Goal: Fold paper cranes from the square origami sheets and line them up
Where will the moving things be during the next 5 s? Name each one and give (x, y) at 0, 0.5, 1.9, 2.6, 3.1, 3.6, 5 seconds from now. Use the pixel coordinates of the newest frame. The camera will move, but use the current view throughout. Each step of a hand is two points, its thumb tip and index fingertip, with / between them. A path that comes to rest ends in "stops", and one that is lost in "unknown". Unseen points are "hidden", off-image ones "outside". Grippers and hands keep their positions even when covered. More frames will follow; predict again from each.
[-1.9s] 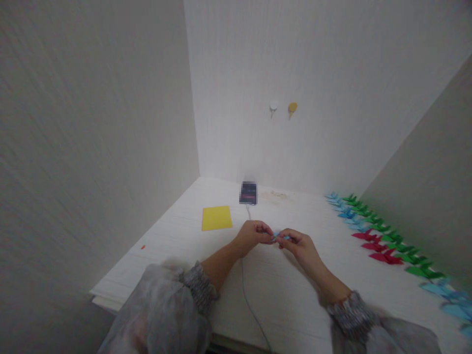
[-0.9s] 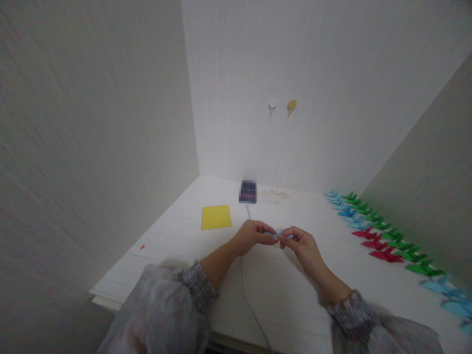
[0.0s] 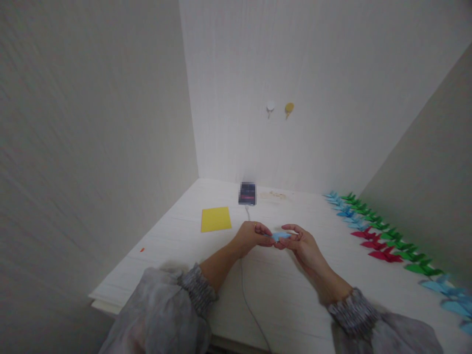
left hand: (275, 243)/(272, 236) (275, 238)/(269, 233) (271, 228)/(273, 227) (274, 237)/(277, 228) (274, 238)/(266, 223) (275, 239)/(274, 232) (274, 237)/(275, 234)
right hand: (280, 238)/(283, 229) (282, 233)/(282, 221) (277, 242)/(271, 233) (284, 243)/(280, 232) (279, 235)/(278, 231) (277, 236)/(278, 235) (278, 235)/(277, 238)

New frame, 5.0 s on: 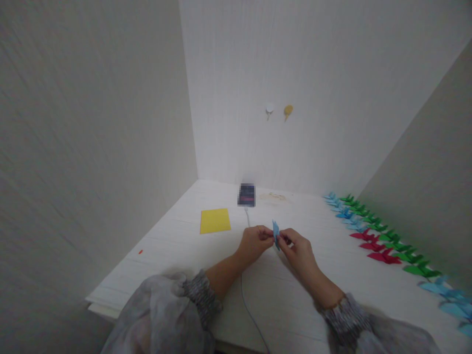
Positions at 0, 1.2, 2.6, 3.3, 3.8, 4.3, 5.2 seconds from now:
light blue origami paper crane: (276, 235) (276, 234) (277, 234) (275, 235) (275, 238) (273, 241) (272, 244)

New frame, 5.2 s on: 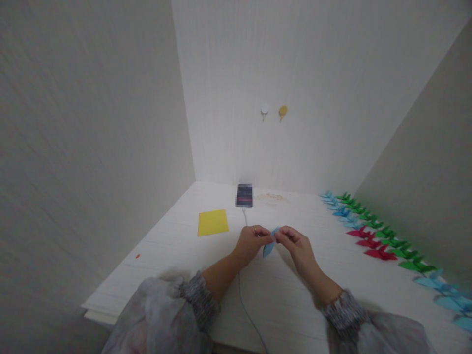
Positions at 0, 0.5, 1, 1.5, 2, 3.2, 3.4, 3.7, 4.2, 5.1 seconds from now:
left hand: (275, 238)/(272, 238) (278, 244)/(276, 243) (273, 233)/(269, 230) (272, 233)/(273, 229) (275, 239)/(273, 233) (273, 234)/(266, 223) (274, 235)/(271, 230) (272, 233)/(271, 236) (268, 228)/(268, 240) (267, 225)/(266, 233)
right hand: (277, 235)/(277, 237) (276, 236)/(277, 237) (278, 236)/(277, 224) (279, 240)/(277, 233) (279, 238)/(278, 235) (274, 237)/(275, 237) (273, 239)/(276, 243) (270, 242)/(271, 244) (269, 246)/(272, 249) (272, 238)/(269, 242)

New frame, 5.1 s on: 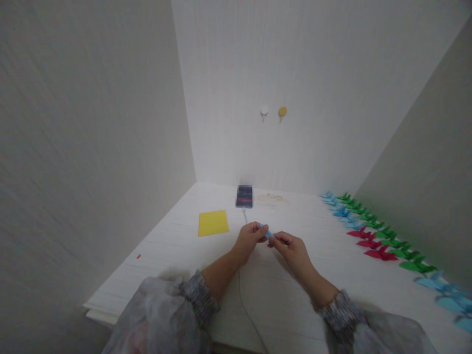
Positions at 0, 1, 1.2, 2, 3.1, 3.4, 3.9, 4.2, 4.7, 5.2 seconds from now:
left hand: (267, 226)/(266, 233) (271, 232)/(270, 227) (273, 233)/(268, 228) (276, 236)/(269, 236) (270, 230)/(262, 223) (270, 230)/(266, 225) (269, 228)/(268, 229) (265, 222)/(264, 223) (267, 226)/(260, 219) (276, 238)/(277, 237)

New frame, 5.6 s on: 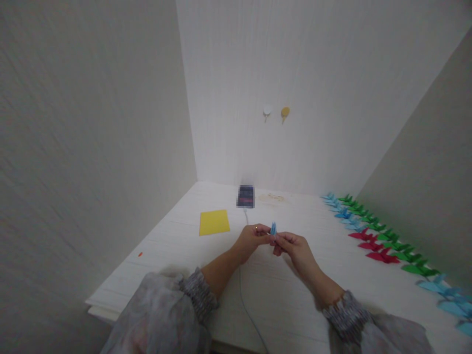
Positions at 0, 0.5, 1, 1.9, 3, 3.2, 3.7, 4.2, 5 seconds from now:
left hand: (276, 239)/(276, 236) (273, 237)/(270, 230) (273, 238)/(270, 232) (273, 235)/(270, 233) (272, 233)/(269, 233) (273, 233)/(270, 233) (274, 236)/(269, 224) (273, 236)/(270, 225) (274, 238)/(272, 233)
right hand: (276, 236)/(273, 242) (274, 240)/(269, 236) (274, 240)/(272, 238) (275, 236)/(273, 233) (275, 238)/(271, 236) (275, 238)/(272, 236) (277, 236)/(279, 228) (278, 235)/(280, 230) (278, 237)/(277, 233)

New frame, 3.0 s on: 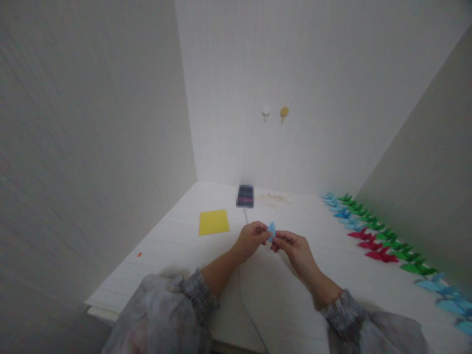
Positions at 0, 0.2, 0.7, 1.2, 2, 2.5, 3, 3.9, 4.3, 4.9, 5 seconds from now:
left hand: (272, 233)/(269, 233) (273, 233)/(270, 234) (274, 237)/(269, 224) (273, 236)/(270, 225) (274, 239)/(272, 233) (272, 238)/(271, 233) (274, 239)/(270, 234) (273, 237)/(260, 224) (273, 237)/(265, 226) (271, 233)/(268, 229) (271, 233)/(268, 229)
right hand: (275, 238)/(271, 236) (275, 238)/(272, 236) (277, 236)/(279, 228) (278, 235)/(280, 230) (278, 237)/(277, 233) (280, 240)/(278, 241) (277, 237)/(280, 233) (277, 237)/(282, 227) (275, 237)/(274, 236) (272, 239)/(271, 241) (272, 239)/(271, 241)

